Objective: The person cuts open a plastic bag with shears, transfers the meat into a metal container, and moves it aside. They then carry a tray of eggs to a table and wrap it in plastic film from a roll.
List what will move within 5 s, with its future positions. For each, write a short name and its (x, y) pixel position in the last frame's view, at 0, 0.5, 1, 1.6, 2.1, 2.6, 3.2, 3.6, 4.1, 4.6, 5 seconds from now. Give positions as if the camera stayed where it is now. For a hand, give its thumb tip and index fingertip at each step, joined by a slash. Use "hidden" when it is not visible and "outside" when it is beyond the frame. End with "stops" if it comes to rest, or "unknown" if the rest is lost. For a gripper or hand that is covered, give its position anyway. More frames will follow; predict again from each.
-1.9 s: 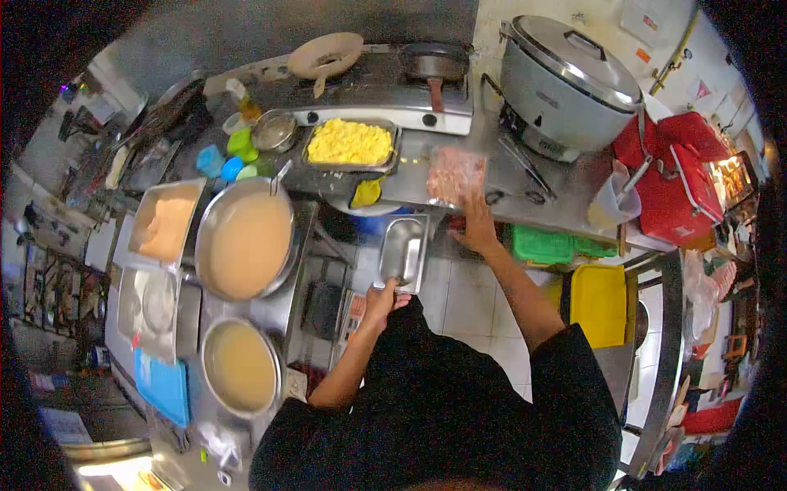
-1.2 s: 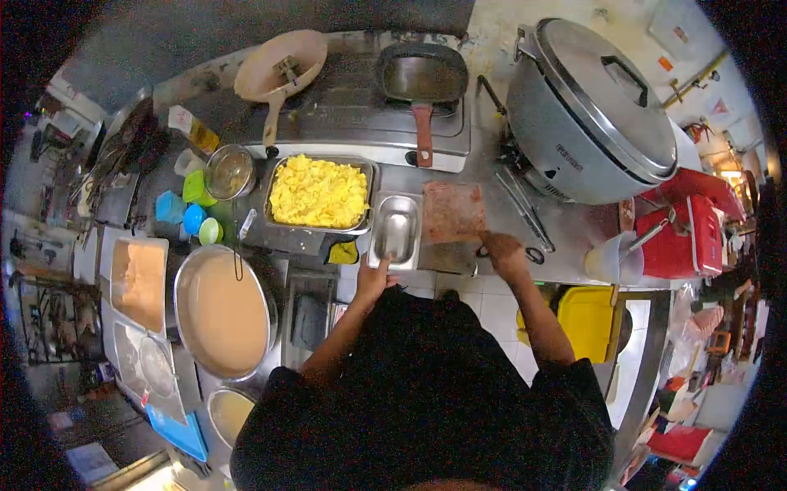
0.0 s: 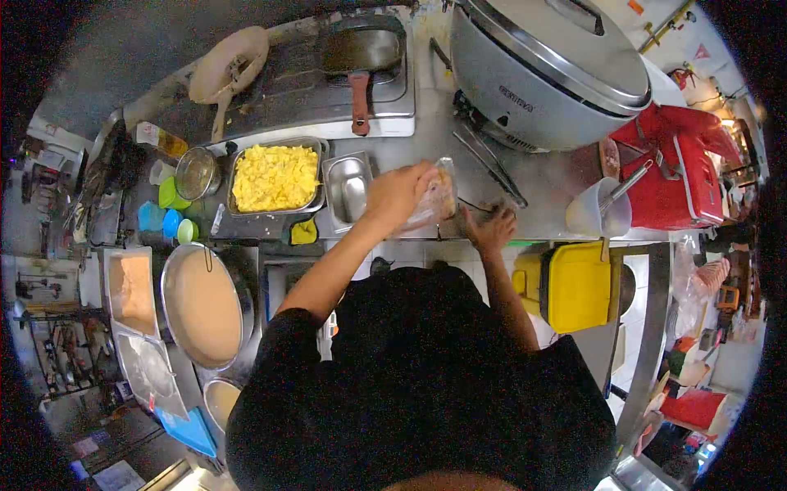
clear plastic meat bag: (433, 199) (428, 182) (461, 195) (459, 202) (460, 202) (461, 198) (461, 194) (482, 201) (460, 202) (455, 201) (454, 198)
black-handled kitchen shears: (480, 209) (482, 208) (503, 226) (526, 224) (524, 209) (519, 201) (513, 191) (499, 190) (488, 190) (487, 183) (485, 180)
left hand: (433, 175)/(427, 172) (437, 172)/(434, 167) (470, 182)/(472, 176) (486, 183)/(490, 178) (486, 175)/(490, 171) (489, 173)/(490, 171) (488, 166)/(488, 164) (497, 171)/(493, 169) (487, 164)/(483, 164) (489, 151)/(486, 157) (490, 146)/(487, 152)
right hand: (468, 210)/(507, 205) (480, 221)/(495, 214) (509, 247)/(519, 237) (534, 239)/(549, 225) (528, 231)/(541, 221) (536, 220)/(533, 215) (515, 210)/(517, 199) (502, 205)/(512, 199) (491, 204)/(503, 197) (495, 198)/(508, 193) (496, 192)/(505, 185)

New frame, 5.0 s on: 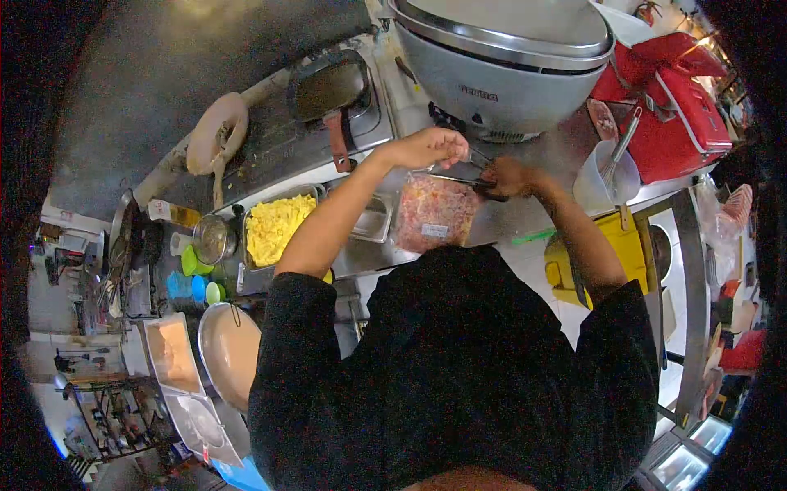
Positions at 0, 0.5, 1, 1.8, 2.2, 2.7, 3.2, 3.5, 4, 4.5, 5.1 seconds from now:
small rectangular steel container: (373, 218) (373, 218) (373, 218) (373, 218) (373, 218) (373, 218) (373, 218) (373, 218) (373, 218) (361, 222) (357, 218)
clear plastic meat bag: (437, 212) (433, 210) (442, 209) (443, 207) (459, 221) (379, 238) (366, 226) (343, 215) (348, 204) stops
black-handled kitchen shears: (473, 184) (469, 184) (516, 207) (504, 198) stops
left hand: (463, 150)/(463, 156) (465, 160)/(469, 163) (442, 168)/(434, 158) (424, 191)/(412, 183) (441, 227)/(429, 210) (358, 237)/(371, 229) (343, 210)/(354, 214) (333, 197)/(354, 203) (325, 199)/(312, 196) (370, 227)/(350, 221) (373, 220)/(356, 213)
right hand: (488, 193)/(496, 183) (477, 192)/(482, 179) (515, 214)/(518, 208) (469, 223)/(470, 209) (478, 216)/(475, 211) (394, 222)/(395, 227) (369, 233)/(379, 237) (348, 219)/(346, 199) (340, 202)/(353, 189) (339, 204)/(358, 186) (333, 198)/(347, 186)

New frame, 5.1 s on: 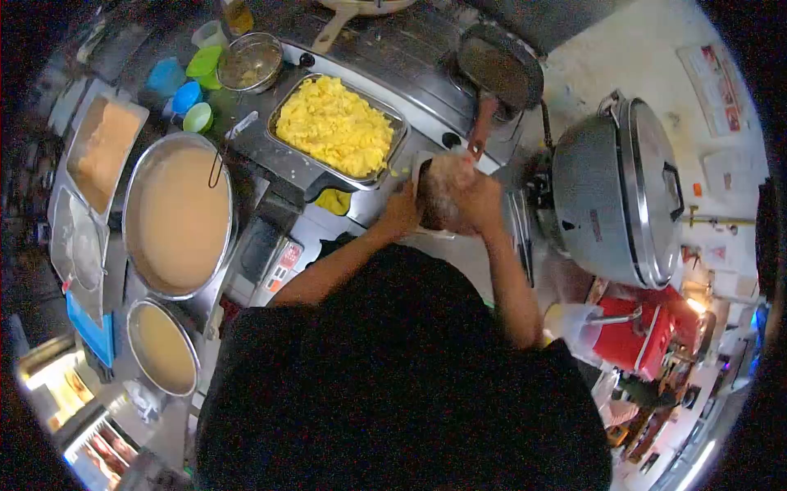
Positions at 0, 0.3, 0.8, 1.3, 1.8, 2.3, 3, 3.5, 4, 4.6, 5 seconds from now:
small rectangular steel container: (428, 196) (431, 202) (432, 209) (432, 222) (434, 219) (437, 245) stops
clear plastic meat bag: (448, 187) (454, 196) (456, 202) (457, 216) (465, 221) (458, 220) (472, 221) (451, 207) (456, 209) (444, 218) (452, 219)
left hand: (425, 201)/(414, 180) (425, 205)/(424, 189) (420, 229)/(420, 211) (426, 221)/(425, 211) (427, 212)/(430, 197) (461, 149)/(446, 132) (449, 238)/(463, 185) (439, 216)/(443, 201) (449, 209)/(445, 197) (449, 226)/(445, 222) (449, 209)/(456, 205)
right hand: (449, 175)/(460, 174) (450, 205)/(471, 209) (454, 216)/(464, 210) (456, 220)/(463, 209) (467, 212)/(466, 220) (464, 210)/(493, 206) (490, 201)/(499, 193) (456, 217)/(473, 195) (464, 224)/(468, 211) (482, 216)/(465, 218) (483, 233)/(480, 226)

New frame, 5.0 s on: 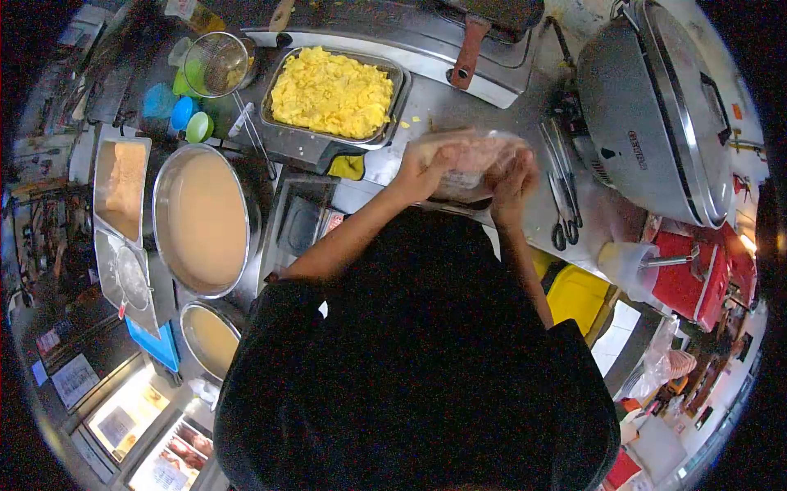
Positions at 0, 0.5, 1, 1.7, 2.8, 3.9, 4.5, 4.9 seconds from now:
small rectangular steel container: (455, 196) (455, 196) (455, 186) (450, 184) (455, 184) (454, 173) stops
clear plastic meat bag: (467, 163) (453, 172) (450, 188) (450, 183) (464, 171) (509, 179) (447, 203) (455, 190)
left hand: (453, 153)/(466, 146) (454, 178)/(457, 158) (419, 181)/(414, 166) (421, 176)/(421, 160) (422, 165)/(416, 141) (465, 165)/(464, 144) (441, 181)/(448, 174) (450, 175)/(455, 164)
right hand: (508, 173)/(506, 165) (465, 176)/(470, 142) (475, 177)/(473, 170) (466, 158)/(487, 171) (492, 160)/(518, 174) (521, 188)/(531, 171) (468, 199)/(479, 180) (465, 183)/(472, 181)

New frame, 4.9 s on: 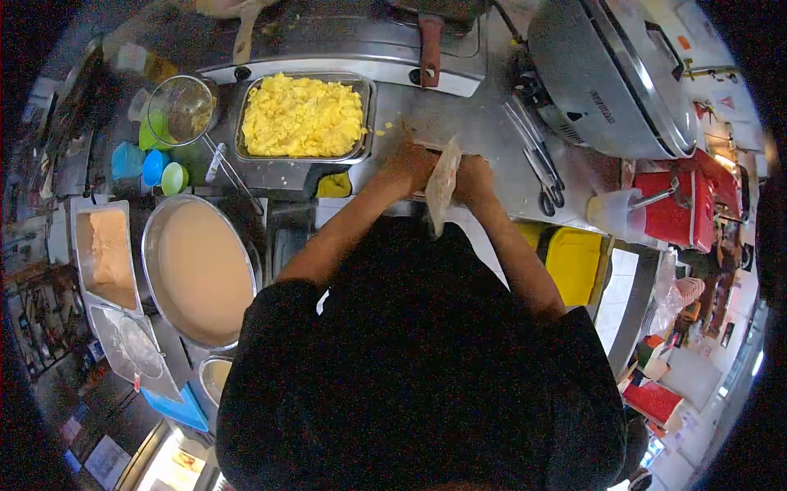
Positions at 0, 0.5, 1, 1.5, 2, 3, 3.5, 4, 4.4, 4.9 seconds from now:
clear plastic meat bag: (443, 184) (438, 171) (438, 166) (443, 156) (477, 121) (523, 135) (548, 301) (546, 322) (532, 315) (560, 281)
left hand: (436, 170)/(438, 159) (408, 188)/(403, 176) (420, 169)/(417, 155) (430, 164)/(427, 149) (428, 126)/(426, 123) (406, 98)/(421, 99) (469, 261)/(469, 265) (447, 264)/(444, 266) (532, 267)/(528, 265) (381, 318)/(375, 317)
right hand: (450, 175)/(456, 172) (453, 172)/(461, 165) (446, 162)/(453, 158) (445, 161)/(451, 150) (493, 145)/(492, 133) (559, 155)/(556, 151) (555, 320)/(551, 315) (539, 345)/(538, 341) (532, 332)/(531, 329) (565, 298)/(559, 292)

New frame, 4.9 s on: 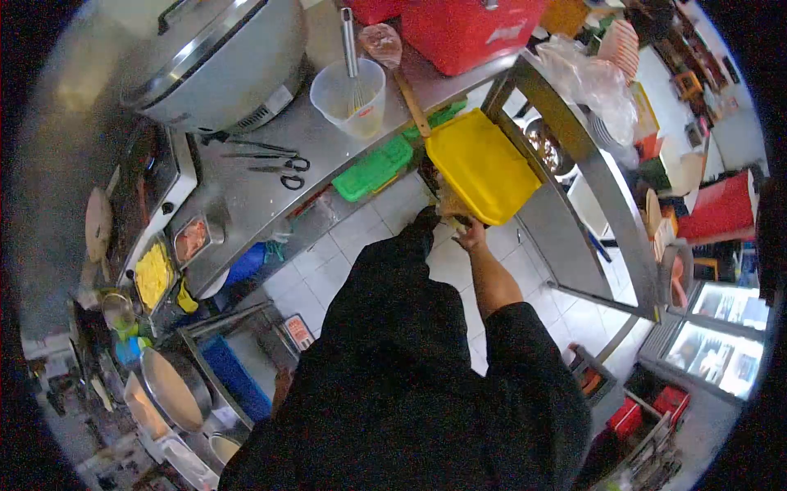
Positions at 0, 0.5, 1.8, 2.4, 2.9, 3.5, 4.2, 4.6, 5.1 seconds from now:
small rectangular steel container: (194, 238) (194, 238) (192, 246) (189, 244) (187, 244) (176, 257) (186, 251) (183, 247) (195, 228)
left hand: (295, 362)/(298, 363) (297, 372)/(305, 374) (165, 259)/(171, 257) (177, 261)/(183, 262) (165, 267)/(171, 266) (168, 271)/(173, 269) (163, 272)/(167, 268) (171, 267)/(172, 263) (169, 253)/(172, 246)
right hand: (473, 214)/(467, 213) (467, 250)/(460, 248) (209, 225)/(219, 225) (185, 219)/(196, 221) (195, 217)/(207, 219) (175, 233)/(186, 236) (193, 228)/(202, 228) (185, 222)/(197, 221) (200, 211)/(204, 204)

